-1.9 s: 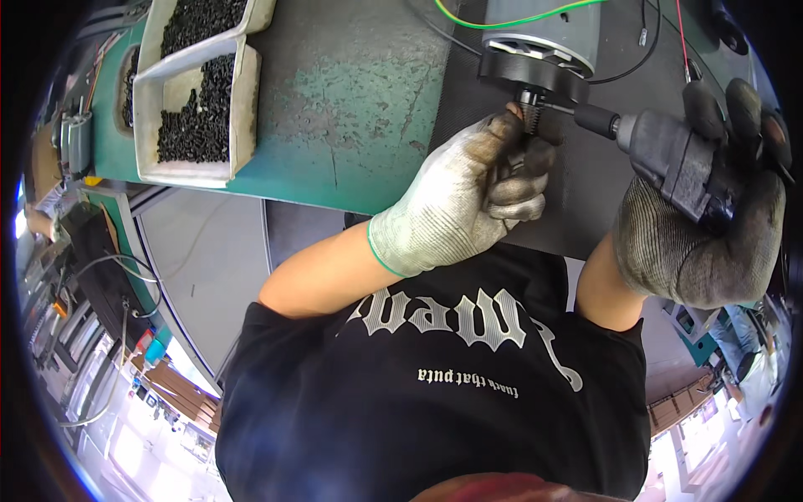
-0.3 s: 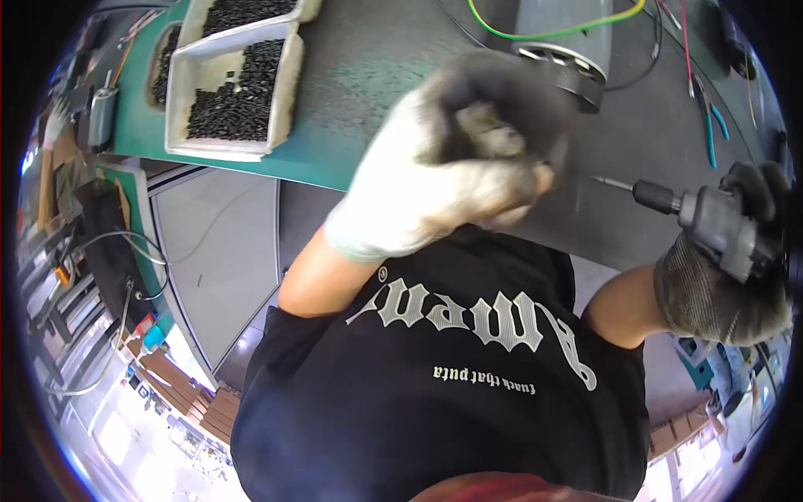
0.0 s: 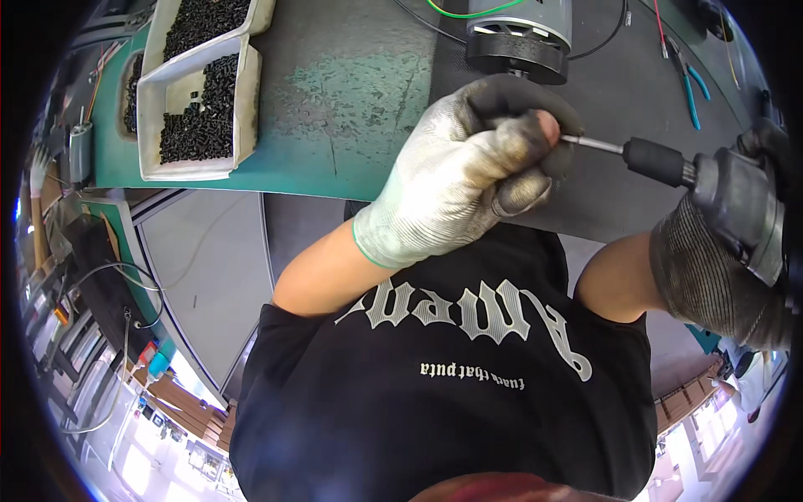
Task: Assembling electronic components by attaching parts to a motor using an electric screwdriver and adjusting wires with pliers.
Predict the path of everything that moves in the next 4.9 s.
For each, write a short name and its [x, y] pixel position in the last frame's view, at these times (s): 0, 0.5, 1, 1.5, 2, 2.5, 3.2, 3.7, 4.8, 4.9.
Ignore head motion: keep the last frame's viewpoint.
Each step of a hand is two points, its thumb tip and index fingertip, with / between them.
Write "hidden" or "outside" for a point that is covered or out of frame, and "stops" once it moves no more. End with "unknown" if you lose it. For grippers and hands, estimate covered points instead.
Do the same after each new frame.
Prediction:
electric screwdriver: [738, 207] [700, 189] [670, 111] [639, 91] [787, 225] hidden hidden hidden hidden hidden
blue-handled pliers: [686, 73] [686, 73] [686, 73] [686, 73] [686, 73] [697, 82] [711, 98] [712, 94] [708, 138] [707, 134]
grey motor with wires: [519, 25] [519, 25] [531, 20] [530, 17] [524, 1] outside stops
left hand: [541, 126]/[562, 117] [541, 129]/[560, 166] [532, 98]/[546, 131] [549, 108]/[544, 145] [500, 88]/[541, 113] [229, 96]/[247, 88] [137, 84]/[132, 88] [116, 94]/[123, 90] [613, 25]/[602, 26] [608, 29]/[598, 26]

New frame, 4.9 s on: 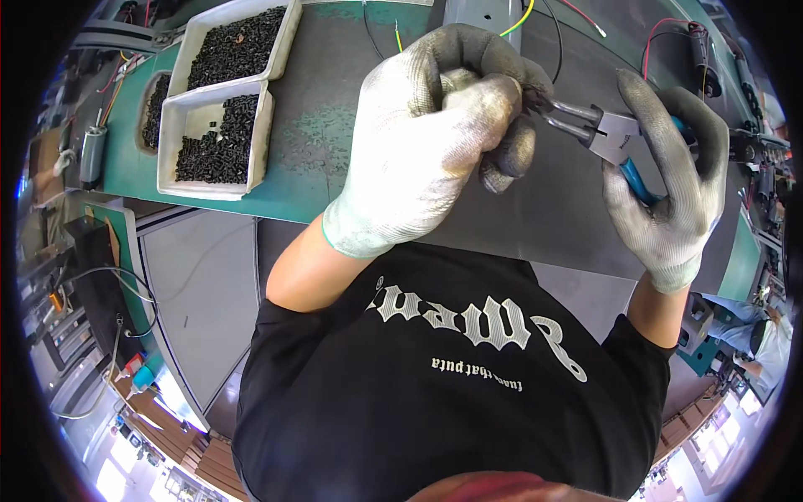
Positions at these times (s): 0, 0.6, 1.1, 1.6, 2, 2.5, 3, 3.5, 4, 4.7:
blue-handled pliers: [615, 138] [540, 12] [680, 147] [690, 167] [659, 89] [626, 89] stops
grey motor with wires: [482, 13] [477, 34] [546, 67] [570, 130] [564, 147] [559, 98] outside outside stops
left hand: [510, 79]/[513, 76] outside [585, 170]/outside [565, 264]/[623, 93] [551, 279]/[629, 124] [569, 17]/[556, 12] [510, 214]/[512, 178] [129, 187]/[121, 186] [154, 156]/[138, 163] [141, 153]/[134, 156]
right hand: [616, 160]/[636, 92] [544, 13]/[536, 12] [675, 199]/[634, 104] [738, 231]/[723, 116] [646, 92]/[655, 49] [519, 125]/[539, 86] outside outside outside/[187, 7] outside

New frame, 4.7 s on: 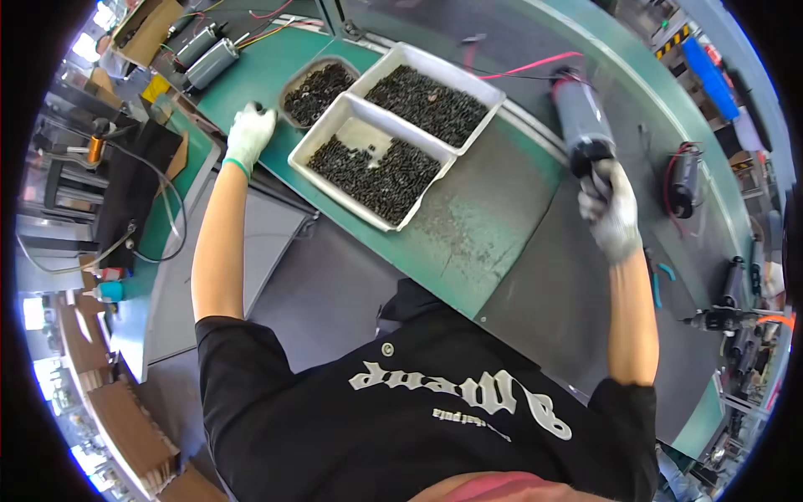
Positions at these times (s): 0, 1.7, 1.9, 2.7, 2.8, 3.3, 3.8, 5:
electric screwdriver: [725, 319] hidden hidden [642, 388] [641, 390] [650, 365] [646, 350] [646, 352]
grey motor with wires: [582, 119] [644, 282] [644, 282] [644, 282] [644, 282] [606, 301] [600, 293] [611, 305]
left hand: [273, 107]/[261, 103] [614, 301]/[625, 303] [613, 309]/[616, 309] [585, 351]/[573, 355] [587, 351]/[571, 359] [579, 317]/[585, 332] [571, 320]/[588, 333] [595, 346]/[591, 351]

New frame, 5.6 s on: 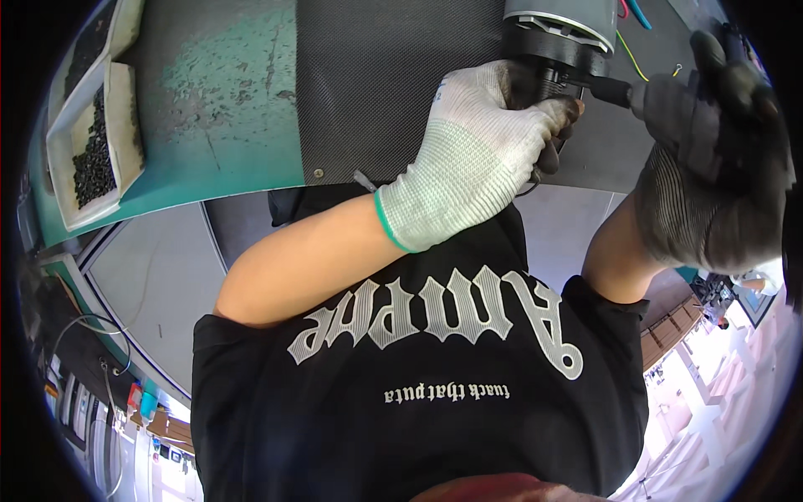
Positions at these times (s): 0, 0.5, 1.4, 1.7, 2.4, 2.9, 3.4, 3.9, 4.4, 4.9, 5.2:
electric screwdriver: [684, 125] [703, 118] [684, 152] [713, 197] [719, 195] [699, 147] [663, 120] [649, 84] [696, 123] [762, 119] hidden
grey motor with wires: [561, 23] outside outside outside outside [515, 10] [531, 8] outside outside stops
left hand: [580, 105]/[561, 116] [538, 80]/[561, 122] [71, 144]/[57, 136] [384, 134]/[410, 106] [502, 93]/[538, 109] [494, 87]/[525, 146] [514, 101]/[531, 116] [513, 83]/[527, 110] [101, 170]/[114, 144] [56, 139]/[50, 143] [45, 169]/[45, 165]
right hand: [702, 108]/[705, 65] [763, 142]/[755, 100] [735, 156]/[728, 122] unknown

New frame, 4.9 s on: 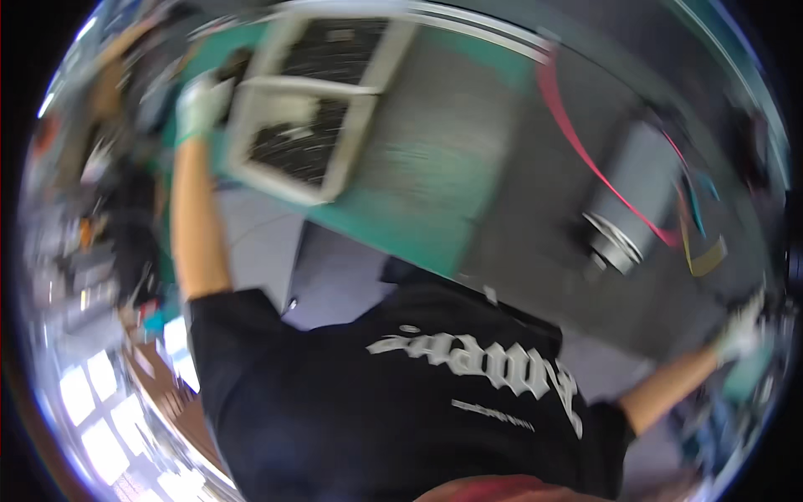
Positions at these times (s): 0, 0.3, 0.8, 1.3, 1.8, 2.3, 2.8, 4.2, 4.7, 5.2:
electric screwdriver: [743, 303] [774, 295] stops
blue-handled pliers: [696, 195] [696, 195] [690, 184] [698, 236] [701, 258] [700, 250] [696, 251] [702, 191] [737, 360] [724, 371]
grey motor with wires: [637, 188] [637, 188] [637, 188] [637, 188] [637, 188] [637, 188] [637, 188] [621, 174] [677, 291] [666, 286]
left hand: [229, 78]/[219, 73] [202, 90]/[201, 85] [192, 90]/[195, 88] [571, 136]/[565, 130] [658, 190]/[652, 192] [664, 197]/[656, 197] [664, 194]/[656, 194] [695, 151]/[642, 115] [661, 384]/[747, 299] [650, 377]/[728, 322]
right hand: [766, 318]/[768, 294] [737, 262]/[762, 279] [691, 196]/[704, 174] [682, 246]/[715, 203] [696, 274]/[723, 232] [696, 265]/[721, 224] [693, 268]/[718, 227] [702, 202]/[691, 174] [727, 391]/[756, 317] [727, 387]/[755, 347]

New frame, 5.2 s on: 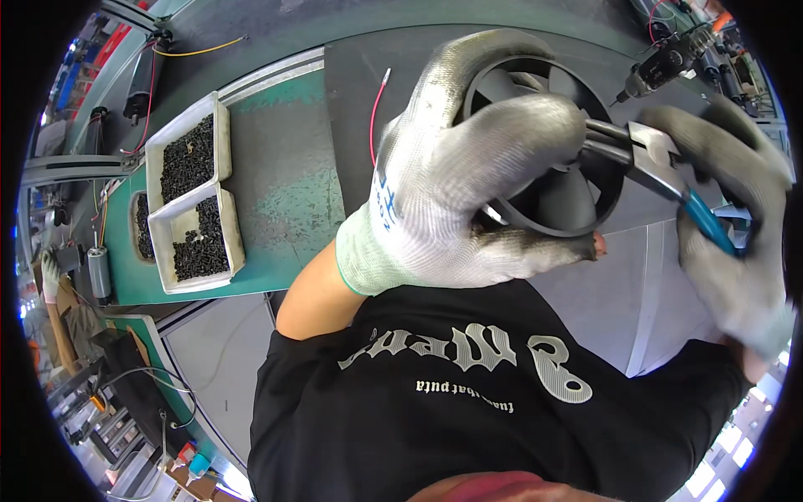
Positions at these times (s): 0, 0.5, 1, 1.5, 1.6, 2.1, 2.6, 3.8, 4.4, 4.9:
blue-handled pliers: [659, 166] [625, 89] [591, 125] [595, 141] stops
grey motor with wires: [542, 148] [523, 190] [501, 199] [537, 99] [528, 71] outside outside stops
grey motor with wires: [143, 79] [143, 79] [143, 79] [143, 79] [143, 79] [143, 79] [151, 65] [350, 39] [377, 62] [377, 62]
left hand: [568, 240]/[574, 104] [541, 248]/[535, 87] [489, 169]/[510, 49] [506, 149]/[459, 71] [446, 197]/[423, 149] [160, 334]/[160, 332] [151, 262]/[143, 285] [550, 225]/[533, 199] [198, 134]/[188, 128] [196, 134]/[191, 131]
right hand: [689, 183]/[675, 109] [613, 106]/[611, 57] [590, 137]/[601, 113] [496, 141]/[499, 112] [533, 62]/[517, 52] outside [152, 93]/[164, 88] [421, 99]/[443, 90] [562, 124]/[544, 107] [643, 62]/[637, 43]

